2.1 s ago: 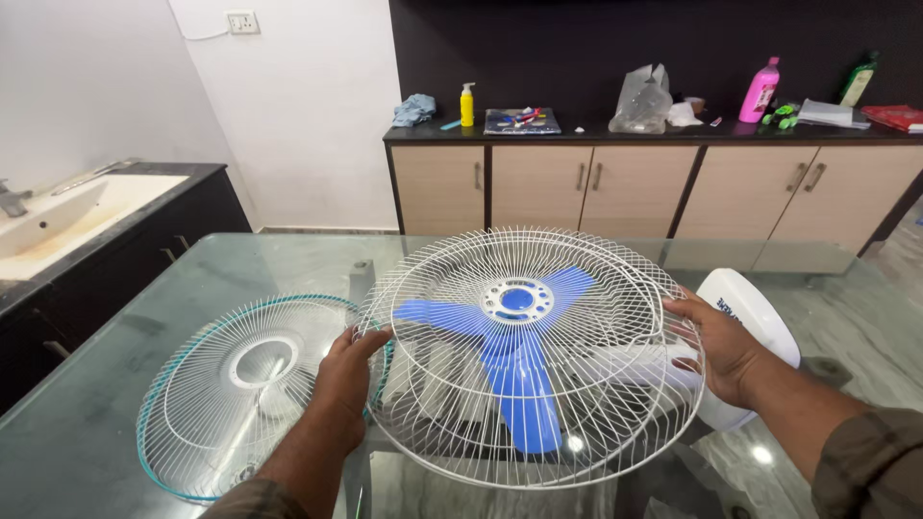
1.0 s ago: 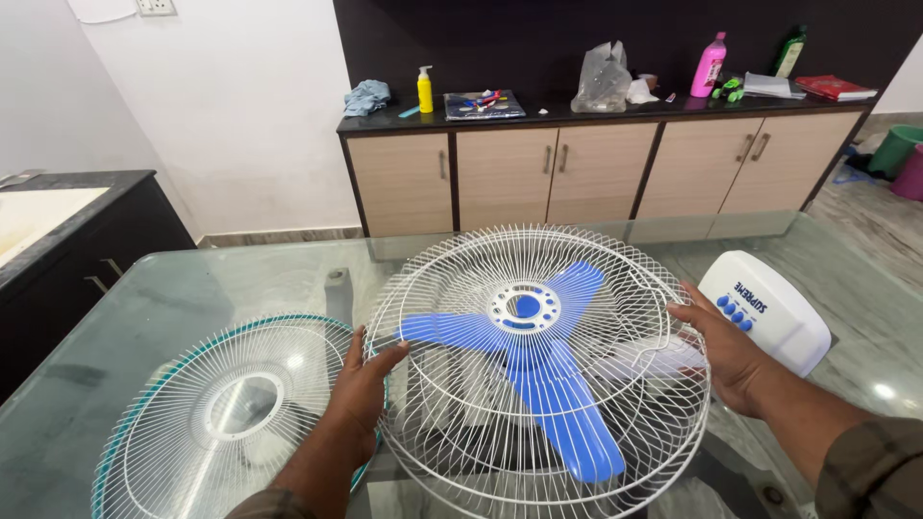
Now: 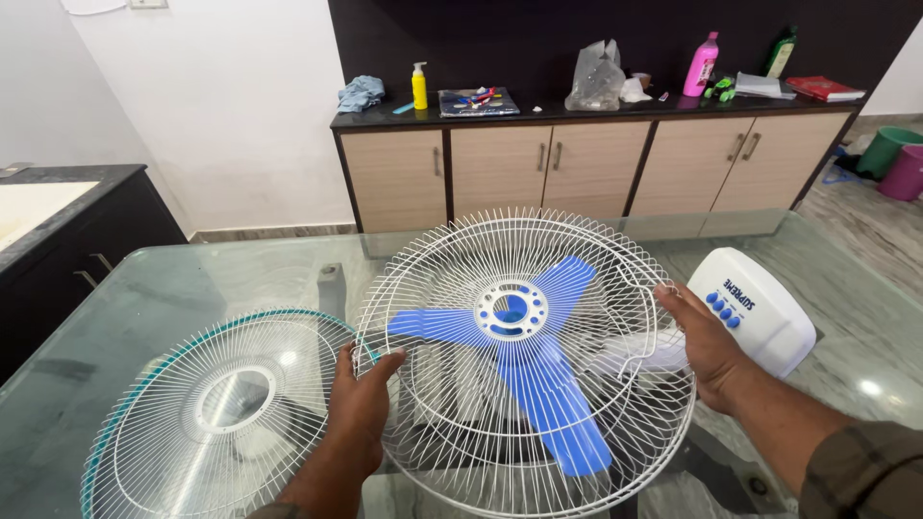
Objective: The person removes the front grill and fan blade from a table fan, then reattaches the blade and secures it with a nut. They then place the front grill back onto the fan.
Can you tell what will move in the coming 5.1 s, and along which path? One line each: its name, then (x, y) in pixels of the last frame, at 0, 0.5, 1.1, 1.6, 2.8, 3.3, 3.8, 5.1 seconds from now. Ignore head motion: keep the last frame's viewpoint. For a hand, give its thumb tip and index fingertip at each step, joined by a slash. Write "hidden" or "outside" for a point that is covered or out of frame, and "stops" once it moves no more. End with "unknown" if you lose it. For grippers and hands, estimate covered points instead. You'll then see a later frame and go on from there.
left hand: (402, 353)/(348, 350) (403, 347)/(362, 338) (403, 358)/(351, 352) (408, 354)/(369, 343) (404, 352)/(362, 340) (383, 353)/(368, 371) (395, 336)/(387, 346) (395, 347)/(359, 336)
right hand: (663, 290)/(662, 288) (662, 296)/(663, 293) (658, 304)/(665, 301) (663, 301)/(673, 300) (656, 300)/(681, 297) (662, 307)/(673, 311) (656, 304)/(678, 303) (674, 311)/(663, 325)

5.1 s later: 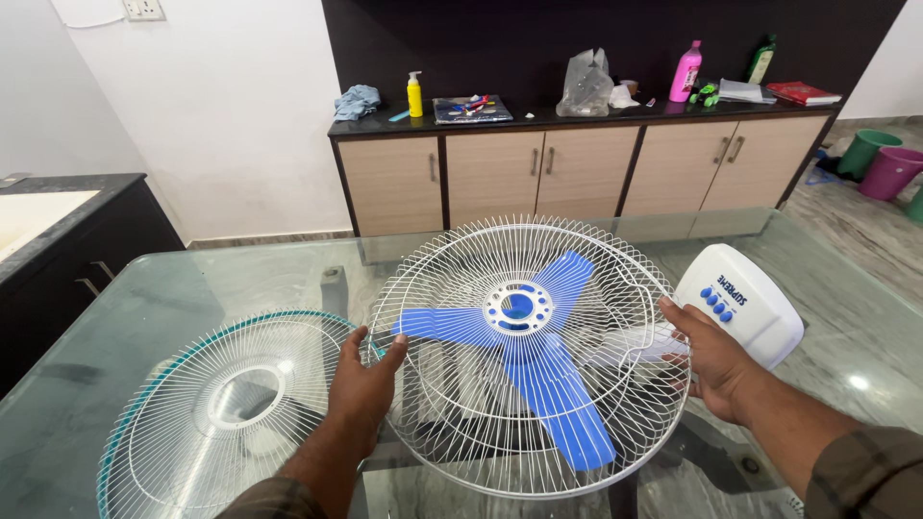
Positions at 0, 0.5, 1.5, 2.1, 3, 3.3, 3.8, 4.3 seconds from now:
left hand: (400, 340)/(364, 332) (392, 336)/(354, 332) (381, 360)/(336, 360) (322, 428)/(341, 439) (265, 485)/(255, 506) (213, 515)/outside outside outside
right hand: (662, 299)/(653, 314) (682, 320)/(681, 326) (699, 320)/(697, 320) (736, 371)/(723, 374) (763, 395)/(766, 436) (675, 345)/(719, 360) (389, 370)/(406, 343) outside

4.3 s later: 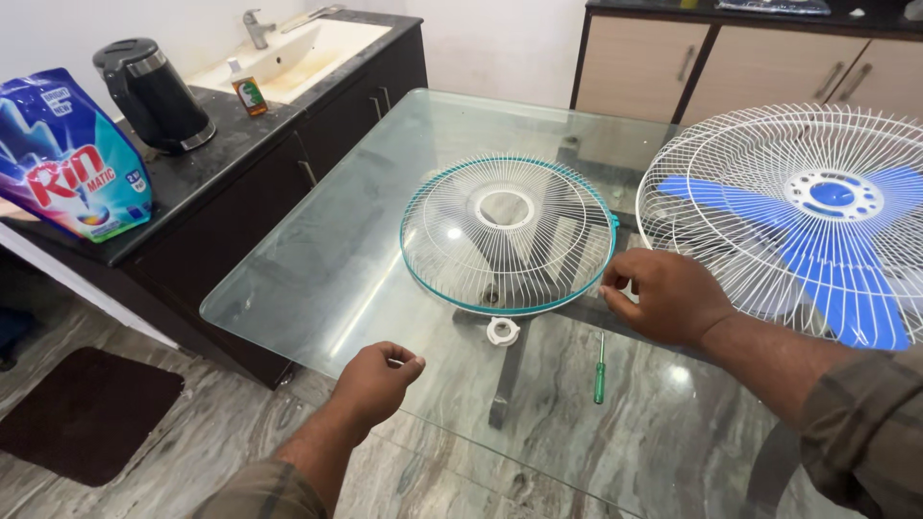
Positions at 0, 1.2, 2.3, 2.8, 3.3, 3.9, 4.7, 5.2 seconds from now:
teal-rimmed wire fan grill: (506, 231) (506, 231) (506, 231) (506, 231) (506, 231) (458, 247) (448, 187) (432, 138)
green-handled screwdriver: (600, 372) (611, 391) (858, 159) (803, 144) (625, 160) (575, 223) (572, 219) (575, 161)
left hand: (423, 362)/(414, 368) (432, 288)/(427, 292) (582, 241)/(572, 229) (516, 294)/(537, 257) (458, 289)/(478, 261) (404, 274)/(383, 291) (376, 178)/(352, 192) (362, 47)/(370, 54)
right hand: (608, 291)/(612, 288) (600, 423)/(607, 402) (838, 151)/(850, 141) (771, 139)/(781, 140) (600, 159)/(609, 158) (553, 224)/(558, 224) (550, 221)/(554, 222) (544, 167)/(561, 157)

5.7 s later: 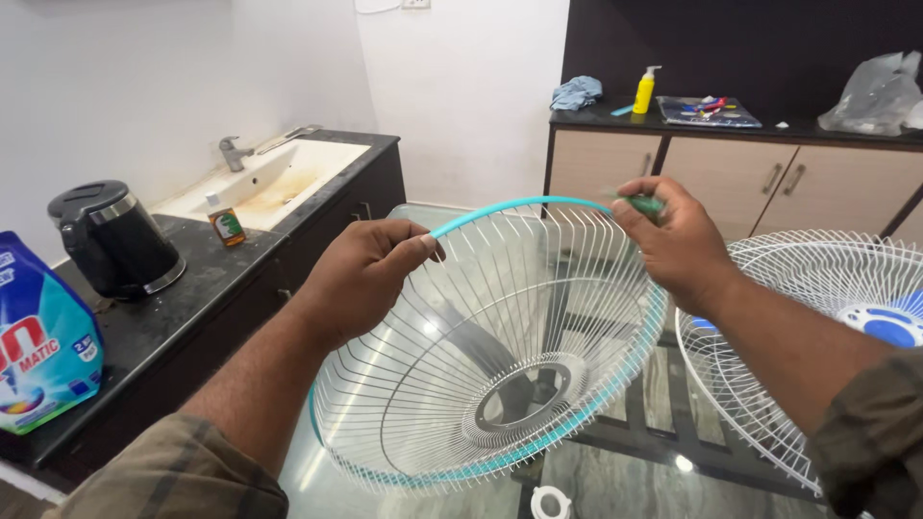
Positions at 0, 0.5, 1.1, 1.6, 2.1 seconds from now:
teal-rimmed wire fan grill: (490, 349) (500, 352) (490, 355) (465, 314) (474, 339)
green-handled screwdriver: (639, 203) (632, 213) (689, 282) (619, 302) hidden
left hand: (434, 237)/(442, 261) (423, 219)/(403, 257) (386, 229)/(346, 287) (393, 256)/(346, 294) (382, 303)/(338, 337)
right hand: (622, 201)/(622, 192) (604, 212)/(600, 216) (655, 266)/(649, 295) (617, 272)/(601, 285) (594, 293)/(578, 324)

